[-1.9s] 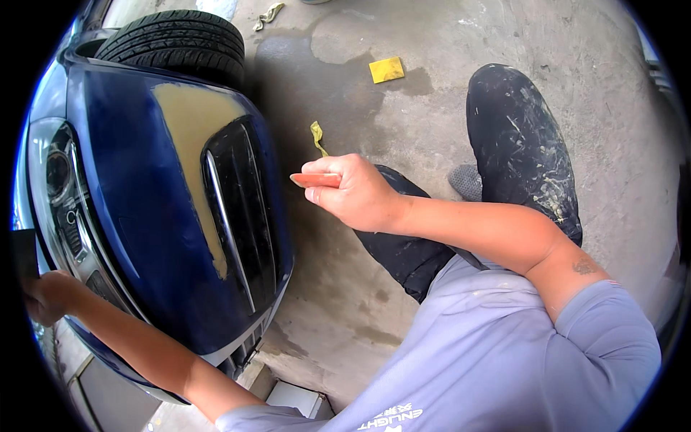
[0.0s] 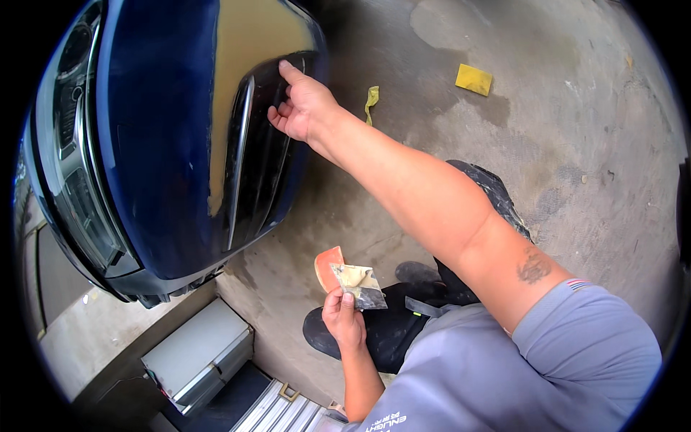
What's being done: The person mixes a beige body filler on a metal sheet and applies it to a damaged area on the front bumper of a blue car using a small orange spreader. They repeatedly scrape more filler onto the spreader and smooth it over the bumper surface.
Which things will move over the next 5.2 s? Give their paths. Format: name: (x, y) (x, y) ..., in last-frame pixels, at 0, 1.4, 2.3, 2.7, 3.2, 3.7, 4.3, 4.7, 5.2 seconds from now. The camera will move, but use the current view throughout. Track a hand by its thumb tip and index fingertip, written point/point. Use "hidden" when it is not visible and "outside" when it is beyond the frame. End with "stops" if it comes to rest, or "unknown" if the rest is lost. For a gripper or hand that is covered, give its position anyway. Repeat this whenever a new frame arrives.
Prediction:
orange plastic spreader: (327, 267) (324, 249) (326, 256) (324, 260) (322, 247) (338, 274) (346, 255) (369, 298) (370, 311)
metal sheets with beige filler: (358, 286) (351, 265) (354, 269) (351, 271) (361, 263) (399, 304) (376, 302) (348, 286) (348, 292)
left hand: (347, 293)/(348, 285) (341, 272)/(341, 264) (343, 277)/(342, 269) (342, 281)/(341, 273) (346, 275)/(347, 267) (373, 307)/(371, 302) (355, 312)/(354, 306) (329, 298)/(331, 285) (333, 303)/(333, 292)
right hand: (284, 64)/(279, 76) (282, 64)/(287, 78) (284, 62)/(290, 79) (323, 129)/(334, 125) (526, 270)/(524, 220) (348, 283)/(356, 270) (362, 237)/(340, 232) (386, 302)/(368, 282) (379, 320)/(371, 302)

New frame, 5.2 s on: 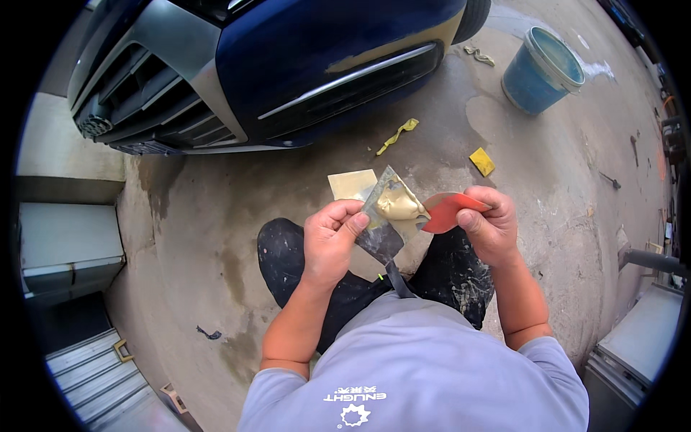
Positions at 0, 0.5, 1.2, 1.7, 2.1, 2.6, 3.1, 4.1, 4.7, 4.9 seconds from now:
orange plastic spreader: (450, 211) (521, 218) (391, 217) (367, 214) (336, 186) (306, 152) (304, 150) (301, 147) (302, 151) (300, 146)
metal sheets with beige filler: (389, 213) (387, 216) (329, 237) (294, 229) (198, 190) (207, 179) (209, 179) stops
left hand: (365, 217)/(368, 208) (369, 218)/(375, 212) (304, 239)/(307, 232) (267, 235)/(271, 228) (190, 207)/(192, 200) (198, 194)/(200, 189) stops
right hand: (460, 218)/(456, 202) (509, 214)/(520, 193) (403, 241)/(397, 236) (376, 230)/(371, 228) (332, 175)/(332, 167) (312, 157)/(306, 158) (310, 158)/(304, 158) stops

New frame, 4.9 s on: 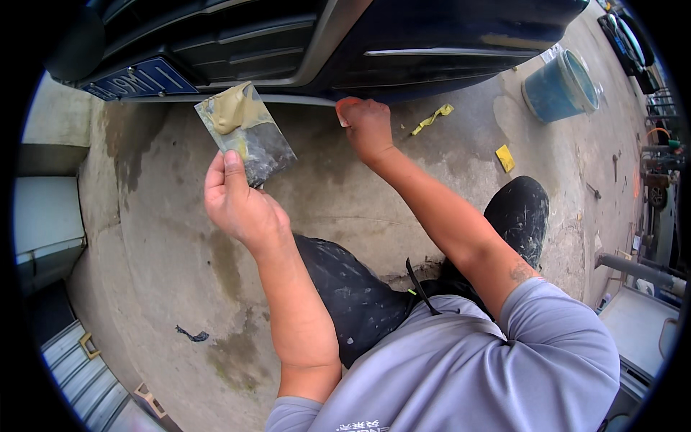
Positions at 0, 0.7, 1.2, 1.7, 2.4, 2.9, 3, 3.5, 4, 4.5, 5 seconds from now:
orange plastic spreader: (347, 110) (346, 112) (348, 109) (345, 109) (339, 125) (383, 130) (380, 126) (375, 118) stops
right hand: (352, 122)/(346, 123) (353, 122)/(346, 122) (354, 120)/(346, 119) (350, 119)/(343, 119) (346, 135)/(339, 134) (381, 131)/(384, 131) (380, 131)/(378, 129) (376, 127)/(371, 122) stops

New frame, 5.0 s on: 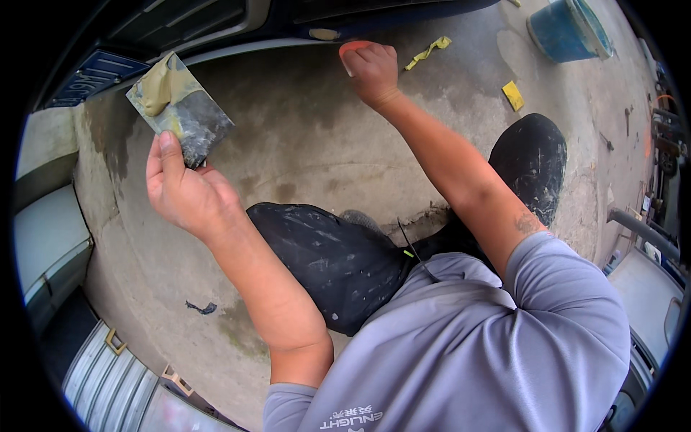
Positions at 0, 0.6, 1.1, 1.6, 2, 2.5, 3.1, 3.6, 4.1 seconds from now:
orange plastic spreader: (352, 54) (353, 49) (357, 50) (353, 51) (367, 56) (447, 17) (481, 36) (453, 43) (417, 38)
metal sheets with beige filler: (180, 108) (183, 103) (187, 98) (201, 95) (249, 96) (335, 78) (367, 77) (342, 80) (288, 90)
left hand: (163, 133)/(163, 128) (166, 129)/(165, 123) (172, 125)/(169, 119) (180, 116)/(183, 108) (225, 107)/(223, 100) (312, 88)/(303, 77) (326, 88)/(317, 67) (298, 100)/(283, 83) (249, 110)/(239, 97)
right hand: (352, 63)/(347, 61) (354, 58)/(348, 56) (356, 60)/(352, 56) (352, 59)/(348, 53) (365, 58)/(363, 56) (452, 9)/outside (495, 32)/(459, 9) (451, 63)/(460, 59) (413, 55)/(419, 45)

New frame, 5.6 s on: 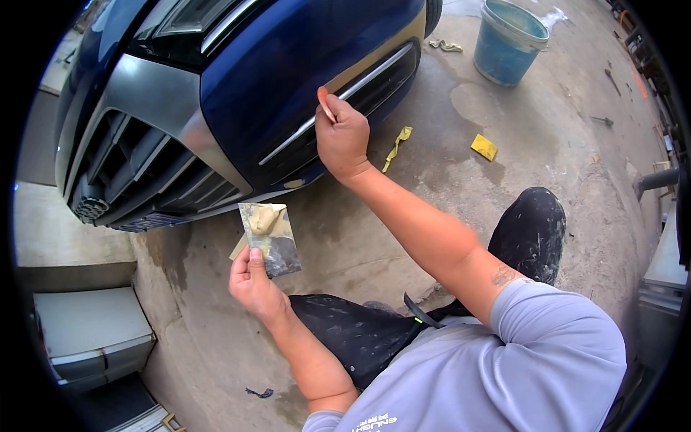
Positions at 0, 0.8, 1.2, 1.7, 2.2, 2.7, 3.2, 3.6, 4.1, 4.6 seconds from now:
orange plastic spreader: (325, 104) (312, 108) (404, 43) (293, 115) (392, 54) (317, 117) (320, 184) (314, 208) (405, 52) (319, 106)
metal sheets with beige filler: hidden (269, 236) (270, 235) (272, 232) (272, 233) (271, 230) (282, 226) (269, 231) (258, 244) (263, 240)
right hand: (321, 106)/(323, 109) (318, 113)/(319, 116) (401, 46)/(397, 42) (306, 118)/(303, 120) (383, 55)/(380, 58) (304, 126)/(299, 121) (317, 188)/(305, 178) (312, 209)/(303, 201) (399, 44)/(408, 34) (313, 108)/(308, 106)

